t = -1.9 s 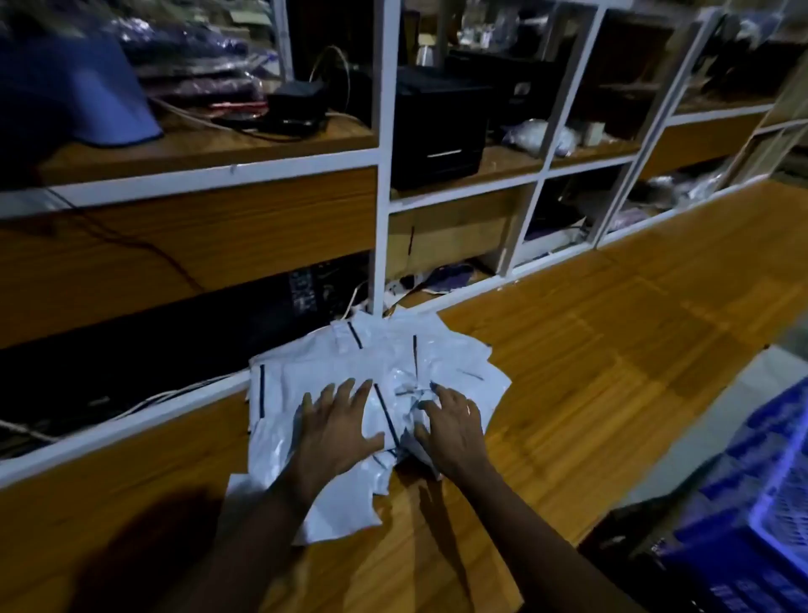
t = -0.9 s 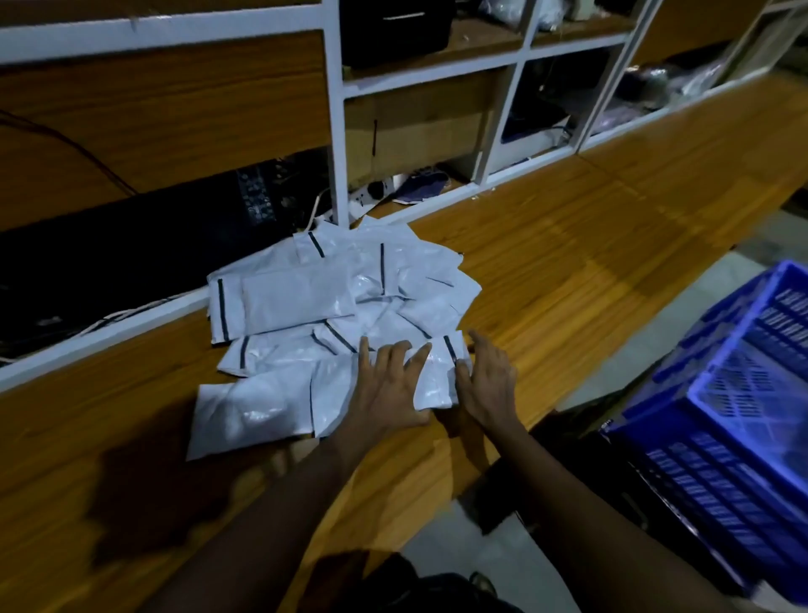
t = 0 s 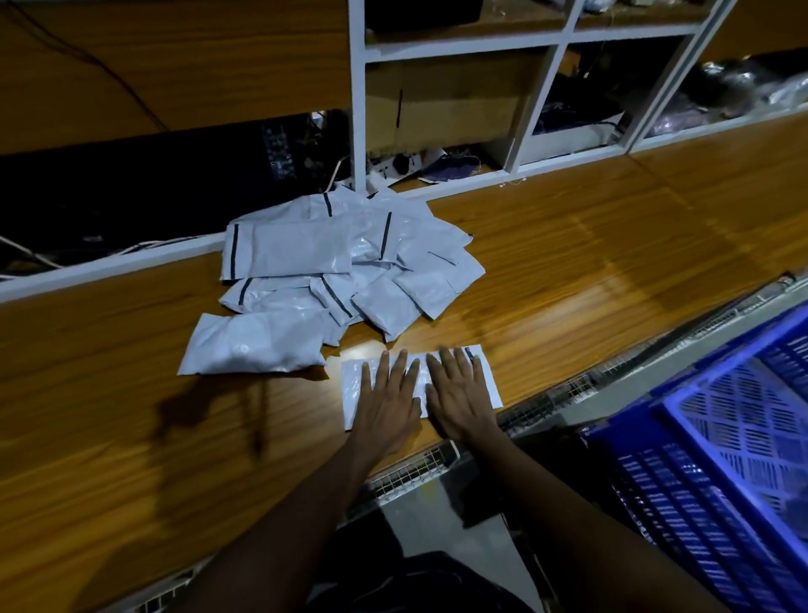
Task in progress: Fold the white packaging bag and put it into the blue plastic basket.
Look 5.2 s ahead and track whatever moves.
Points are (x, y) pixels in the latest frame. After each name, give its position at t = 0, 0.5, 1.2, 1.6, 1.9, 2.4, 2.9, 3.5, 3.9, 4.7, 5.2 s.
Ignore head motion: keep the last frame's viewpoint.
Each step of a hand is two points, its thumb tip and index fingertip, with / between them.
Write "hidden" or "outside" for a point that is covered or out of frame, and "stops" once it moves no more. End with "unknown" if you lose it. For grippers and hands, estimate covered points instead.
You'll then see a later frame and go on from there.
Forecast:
left hand: (417, 402)/(410, 370) (428, 400)/(421, 369) (416, 389)/(399, 356) (406, 394)/(387, 356) (394, 408)/(381, 370) (392, 398)/(379, 362) (390, 401)/(380, 363) (420, 410)/(412, 374) (403, 394)/(394, 363) (401, 395)/(389, 368) (396, 402)/(380, 361)
right hand: (431, 385)/(436, 365) (433, 374)/(435, 357) (434, 373)/(436, 354) (435, 371)/(433, 345) (430, 377)/(429, 352) (398, 396)/(398, 367) (439, 372)/(444, 344) (435, 381)/(445, 358) (431, 381)/(438, 354) (410, 385)/(416, 366) (447, 367)/(456, 338)

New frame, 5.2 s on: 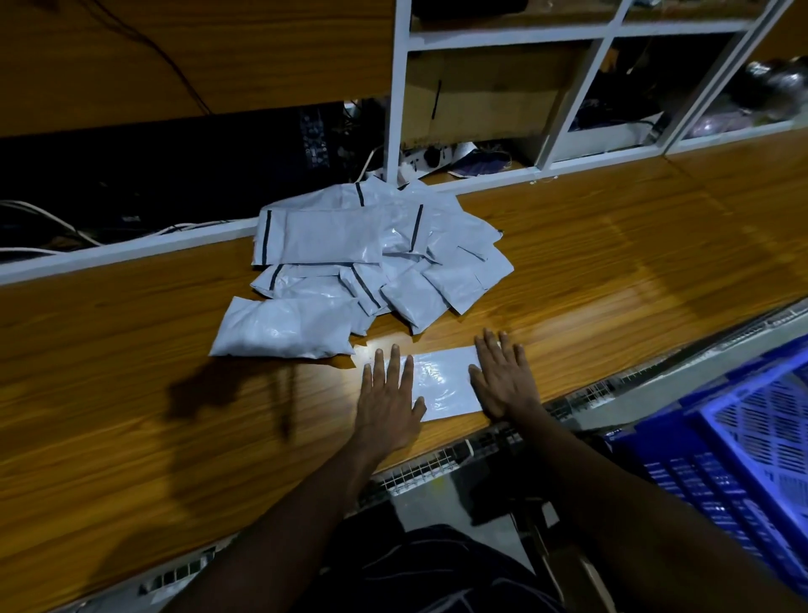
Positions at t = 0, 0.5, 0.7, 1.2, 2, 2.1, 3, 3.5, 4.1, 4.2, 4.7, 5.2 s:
white packaging bag with black stripe: (442, 383) (443, 383) (442, 383) (438, 385) (440, 386) (442, 379) (707, 306) outside outside outside outside outside
left hand: (421, 395)/(407, 353) (432, 392)/(421, 358) (429, 392)/(417, 352) (412, 364)/(408, 365) (415, 344)/(415, 343) (420, 337)/(419, 337) (722, 254)/(716, 254) outside outside outside outside outside
right hand: (475, 362)/(483, 334) (448, 372)/(452, 346) (459, 369)/(464, 337) (461, 351)/(460, 344) (459, 353)/(465, 336) (465, 347)/(469, 337) (788, 282)/(777, 294) outside outside outside outside outside

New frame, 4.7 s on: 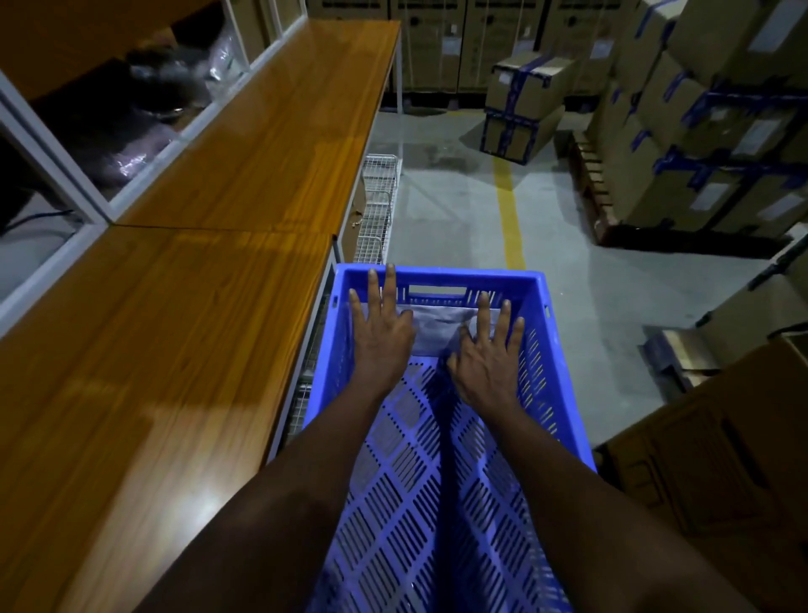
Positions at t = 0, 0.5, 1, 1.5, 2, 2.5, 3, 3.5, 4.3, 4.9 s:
white packaging bag with black stripe: (437, 330) (409, 330) stops
left hand: (410, 332)/(402, 326) (330, 411)/(322, 371) outside outside outside outside outside outside outside outside
right hand: (460, 359)/(472, 324) (390, 418)/(411, 391) outside outside outside outside outside outside outside outside

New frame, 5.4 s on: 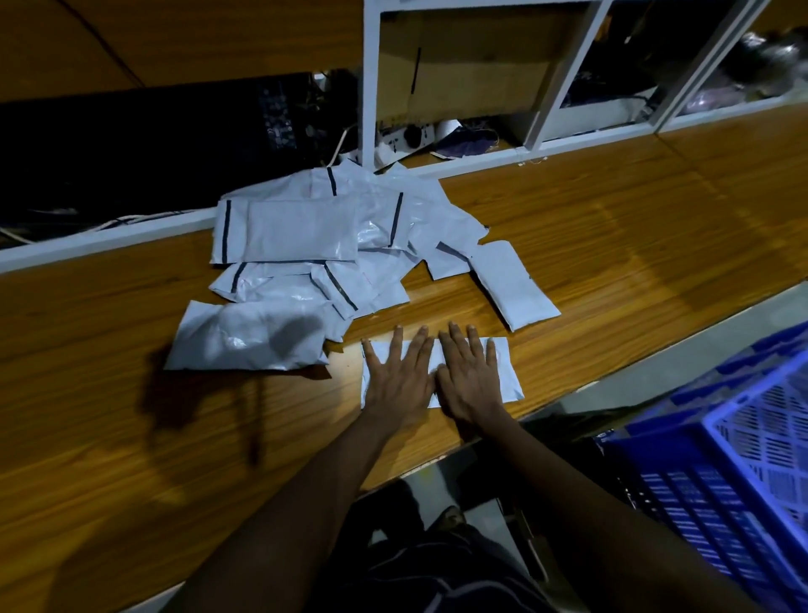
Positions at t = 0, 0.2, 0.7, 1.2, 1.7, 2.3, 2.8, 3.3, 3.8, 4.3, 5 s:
white packaging bag: (441, 372) (439, 379) (438, 381) (436, 381) (440, 375) (437, 377) (431, 378) (439, 377) (436, 378) (432, 373) (423, 375)
left hand: (435, 371)/(423, 346) (424, 379)/(418, 349) (421, 377)/(410, 348) (420, 379)/(410, 348) (440, 370)/(433, 335) (433, 389)/(415, 354) (425, 395)/(406, 344) (423, 371)/(413, 342) (436, 392)/(413, 350) (422, 384)/(415, 355) (426, 399)/(409, 358)
right hand: (442, 362)/(444, 336) (433, 368)/(432, 349) (428, 369)/(431, 338) (441, 367)/(446, 330) (440, 354)/(443, 332) (437, 357)/(439, 328) (431, 371)/(444, 327) (431, 354)/(438, 327) (452, 357)/(457, 325) (434, 371)/(439, 342) (439, 371)/(440, 331)

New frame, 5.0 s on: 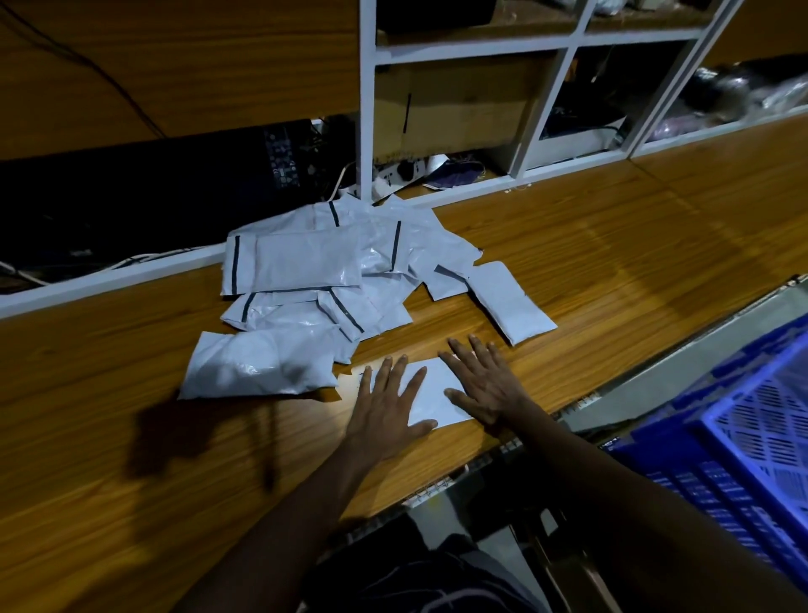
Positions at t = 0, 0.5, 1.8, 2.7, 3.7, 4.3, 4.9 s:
white packaging bag: (431, 392) (438, 390) (437, 388) (433, 389) (477, 344) (800, 324) outside
left hand: (434, 415)/(416, 377) (421, 390)/(411, 376) (426, 414)/(417, 381) (418, 436)/(416, 425) (449, 318)/(448, 317) (772, 283)/(774, 278) outside
right hand: (446, 386)/(444, 349) (433, 367)/(448, 355) (443, 377)/(453, 361) (468, 404)/(470, 399) (507, 309)/(504, 321) outside outside

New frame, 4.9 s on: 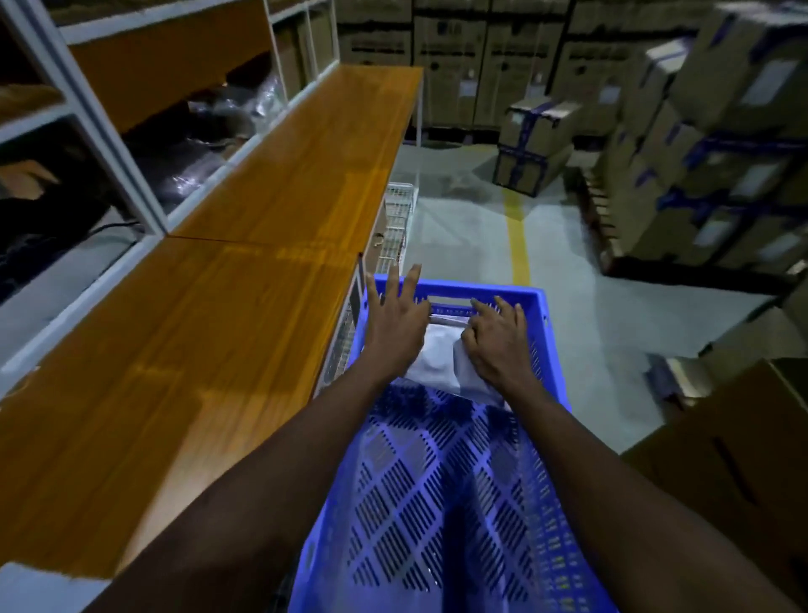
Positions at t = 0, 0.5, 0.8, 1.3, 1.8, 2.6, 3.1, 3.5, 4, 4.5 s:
white packaging bag: (442, 359) (443, 343) (446, 339) (443, 337) (441, 353) stops
left hand: (416, 326)/(415, 325) (416, 329)/(414, 332) (414, 331)/(417, 315) (441, 347)/(415, 314) (326, 417)/(315, 380) outside outside outside outside outside
right hand: (469, 327)/(470, 332) (468, 343)/(471, 331) (458, 373)/(464, 349) (457, 355)/(474, 334) (369, 387)/(388, 356) outside outside outside outside outside

